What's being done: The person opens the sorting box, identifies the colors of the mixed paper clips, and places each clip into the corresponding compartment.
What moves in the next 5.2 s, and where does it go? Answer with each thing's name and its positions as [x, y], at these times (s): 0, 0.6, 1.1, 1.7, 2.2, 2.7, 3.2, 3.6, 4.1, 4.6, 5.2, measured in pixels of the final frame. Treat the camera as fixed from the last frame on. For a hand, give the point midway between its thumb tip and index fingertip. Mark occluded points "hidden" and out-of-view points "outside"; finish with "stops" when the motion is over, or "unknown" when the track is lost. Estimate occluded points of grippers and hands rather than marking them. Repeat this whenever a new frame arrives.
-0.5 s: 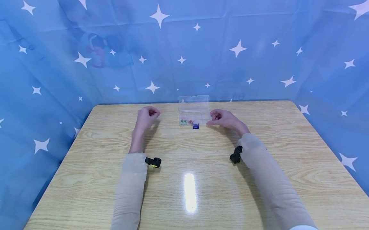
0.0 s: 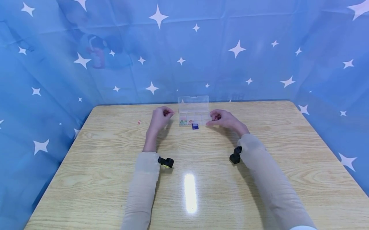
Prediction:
pink paper clip: [174, 112] [182, 113] [182, 115] stops
pink paper clip: [139, 122] [139, 122] [139, 122] [139, 122] [139, 122] [139, 122] [139, 122] [140, 122] [141, 122] [148, 120] [161, 116]
left hand: [178, 113] [184, 113] [185, 114] [179, 114] [167, 115] [154, 116] [145, 118] [142, 122] [143, 123] [149, 120] [163, 116]

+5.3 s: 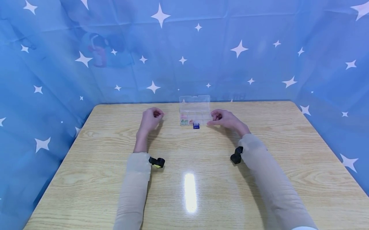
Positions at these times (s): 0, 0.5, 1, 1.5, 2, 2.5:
pink paper clip: [164, 114] [175, 112] [183, 113] [183, 113] [184, 116] hidden
left hand: [167, 114] [177, 113] [185, 113] stops

